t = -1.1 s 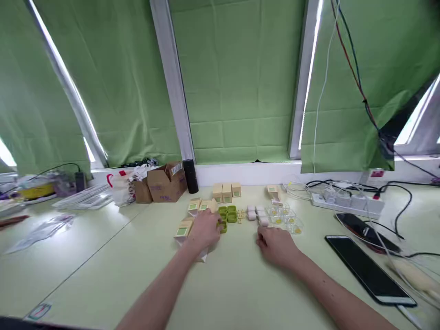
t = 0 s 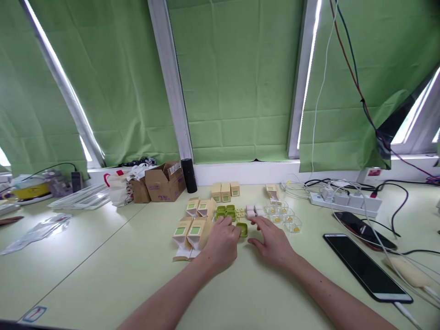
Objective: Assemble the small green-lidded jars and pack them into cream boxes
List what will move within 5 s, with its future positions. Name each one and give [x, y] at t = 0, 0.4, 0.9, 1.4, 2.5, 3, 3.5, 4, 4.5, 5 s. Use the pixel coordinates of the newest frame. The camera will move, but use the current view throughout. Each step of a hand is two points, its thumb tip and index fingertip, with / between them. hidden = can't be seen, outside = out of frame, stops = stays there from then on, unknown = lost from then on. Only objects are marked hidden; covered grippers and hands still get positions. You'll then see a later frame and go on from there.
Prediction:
green square lid: [242, 230] [248, 227] [248, 225] [247, 224] [247, 224] [246, 226] [244, 228] [233, 216] stops
left hand: [233, 238]/[236, 244] [240, 234]/[244, 228] [239, 234]/[246, 222] [239, 230]/[245, 219] [239, 224]/[243, 226] [236, 232]/[247, 216] [236, 234]/[249, 223] [234, 225]/[231, 210] stops
right hand: [252, 239]/[249, 222] [253, 233]/[249, 220] [252, 232]/[251, 217] [253, 229]/[251, 217] [252, 231]/[248, 216] [249, 232]/[247, 222] [249, 233]/[246, 221] [249, 239]/[240, 230] [241, 232]/[239, 232] [252, 233]/[246, 237]

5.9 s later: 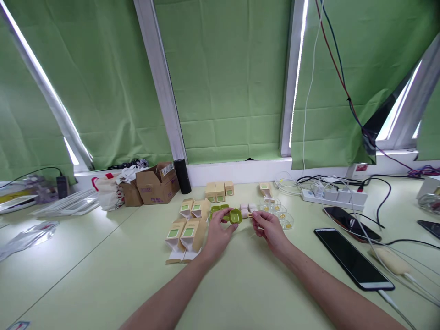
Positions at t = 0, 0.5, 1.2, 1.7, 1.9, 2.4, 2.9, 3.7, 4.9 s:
green square lid: [235, 215] [237, 220] [240, 223] [240, 225] [240, 225] [241, 227] [241, 227] [238, 222] [242, 224]
small gold ring fitting: [250, 217] [249, 218] [245, 221] hidden hidden hidden hidden [239, 221] [236, 224]
left hand: [235, 224]/[233, 210] [237, 227]/[235, 212] [239, 232]/[240, 215] [240, 234]/[242, 218] [241, 235]/[242, 218] [242, 235]/[244, 218] [242, 235]/[244, 218] [237, 230]/[239, 213] [237, 224]/[238, 226]
right hand: [252, 212]/[252, 219] [247, 220]/[249, 216] [249, 224]/[244, 220] [249, 224]/[244, 224] [249, 224]/[244, 226] [249, 225]/[245, 228] [248, 225]/[243, 229] [250, 229]/[243, 215] [248, 230]/[242, 217]

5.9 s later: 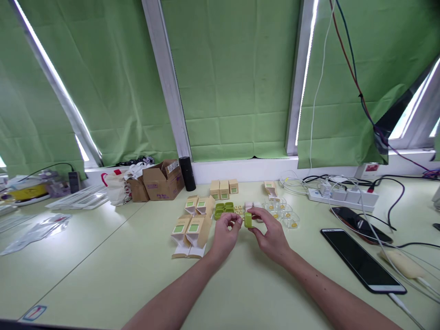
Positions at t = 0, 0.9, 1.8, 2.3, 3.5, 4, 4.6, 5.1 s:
green square lid: [247, 220] [249, 219] [246, 219] [245, 218] [249, 212] [248, 219] [239, 212] [240, 214]
small gold ring fitting: [241, 220] [241, 217] hidden hidden [244, 219] [238, 215] [232, 212] [233, 217]
left hand: [242, 219]/[241, 222] [240, 217]/[240, 222] [244, 226]/[245, 212] [244, 225]/[244, 212] [239, 225]/[242, 209] [242, 228]/[249, 213] [244, 220]/[238, 205] [246, 223]/[238, 209]
right hand: [253, 226]/[248, 212] [253, 225]/[249, 211] [254, 226]/[244, 219] [253, 226]/[242, 218] [253, 220]/[249, 214] [252, 214]/[251, 224] [265, 216]/[260, 210] [265, 219]/[260, 217]

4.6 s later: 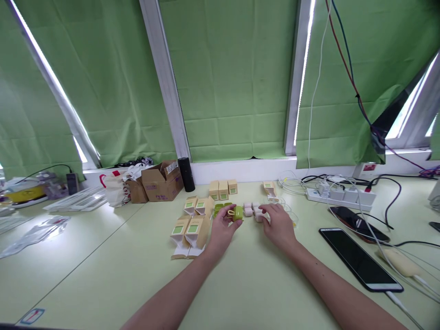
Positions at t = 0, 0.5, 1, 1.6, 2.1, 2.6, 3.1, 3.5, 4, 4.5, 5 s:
green square lid: [238, 213] [239, 215] [236, 213] [237, 213] [237, 214] [237, 215] [242, 219] [243, 220] [244, 220] [243, 219] [239, 213]
small gold ring fitting: [231, 213] [232, 217] [229, 215] [230, 214] [230, 216] [230, 216] [235, 219] [236, 221] [237, 223] [237, 221] hidden
white inner jar insert: [265, 217] [260, 215] [255, 213] [252, 212] [255, 216] [251, 214] [249, 218] [249, 219] [249, 219] [249, 219] [244, 217]
left hand: [242, 220]/[237, 206] [245, 224]/[237, 209] [242, 220]/[234, 206] [242, 222]/[236, 206] [242, 223]/[236, 207] [242, 224]/[237, 208] [244, 228]/[243, 211] [245, 230]/[242, 213] [247, 230]/[243, 215] [248, 227]/[243, 209] [243, 219]/[241, 208]
right hand: [264, 216]/[259, 210] [264, 220]/[259, 217] [257, 214]/[257, 211] [257, 212]/[254, 211] [254, 216]/[255, 211] [252, 217]/[250, 209] [249, 218]/[245, 217] [249, 218]/[245, 218] [249, 217]/[246, 211] [248, 218]/[246, 214] [247, 224]/[247, 216]

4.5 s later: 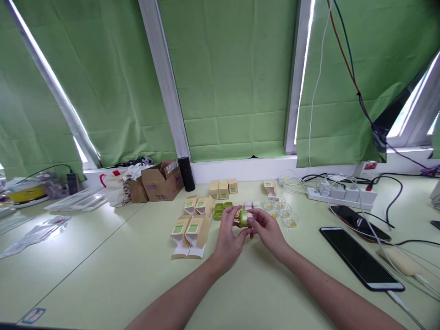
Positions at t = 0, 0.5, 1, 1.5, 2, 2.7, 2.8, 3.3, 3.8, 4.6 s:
left hand: [248, 226]/[243, 208] [243, 219]/[241, 207] [244, 219]/[246, 210] [247, 221]/[246, 210] [247, 221]/[243, 214] [244, 220]/[244, 211] [248, 223]/[245, 210] stops
right hand: [248, 217]/[246, 213] [247, 223]/[247, 215] [250, 226]/[243, 216] stops

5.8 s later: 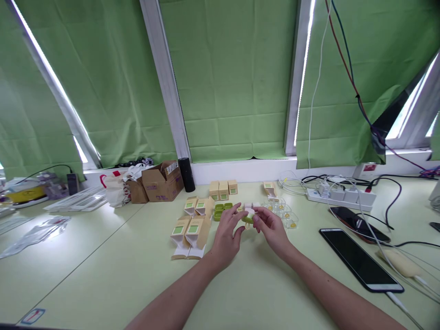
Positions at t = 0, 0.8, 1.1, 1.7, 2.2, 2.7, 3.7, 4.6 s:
green square lid: [247, 219] [244, 218] [238, 212] [235, 210] [233, 209] [233, 208] [233, 209] [236, 212]
white inner jar insert: [250, 213] [244, 216] [242, 218] [237, 216] [236, 215] [235, 214] [235, 215] [238, 217]
clear plastic jar body: [291, 221] [291, 221] [282, 223] [264, 227] [250, 230] [252, 231] [249, 221] [248, 225]
left hand: [242, 226]/[248, 213] [246, 225]/[243, 211] [239, 213]/[237, 212] [231, 208]/[238, 220] [230, 208]/[236, 218] [230, 208]/[236, 219] [231, 208]/[237, 217] [233, 211]/[238, 220]
right hand: [254, 216]/[250, 211] [254, 216]/[254, 223] [271, 216]/[274, 216] [290, 222]/[288, 220] [258, 237]/[256, 237] [264, 232]/[253, 215] [251, 222]/[246, 215] [248, 225]/[247, 218]

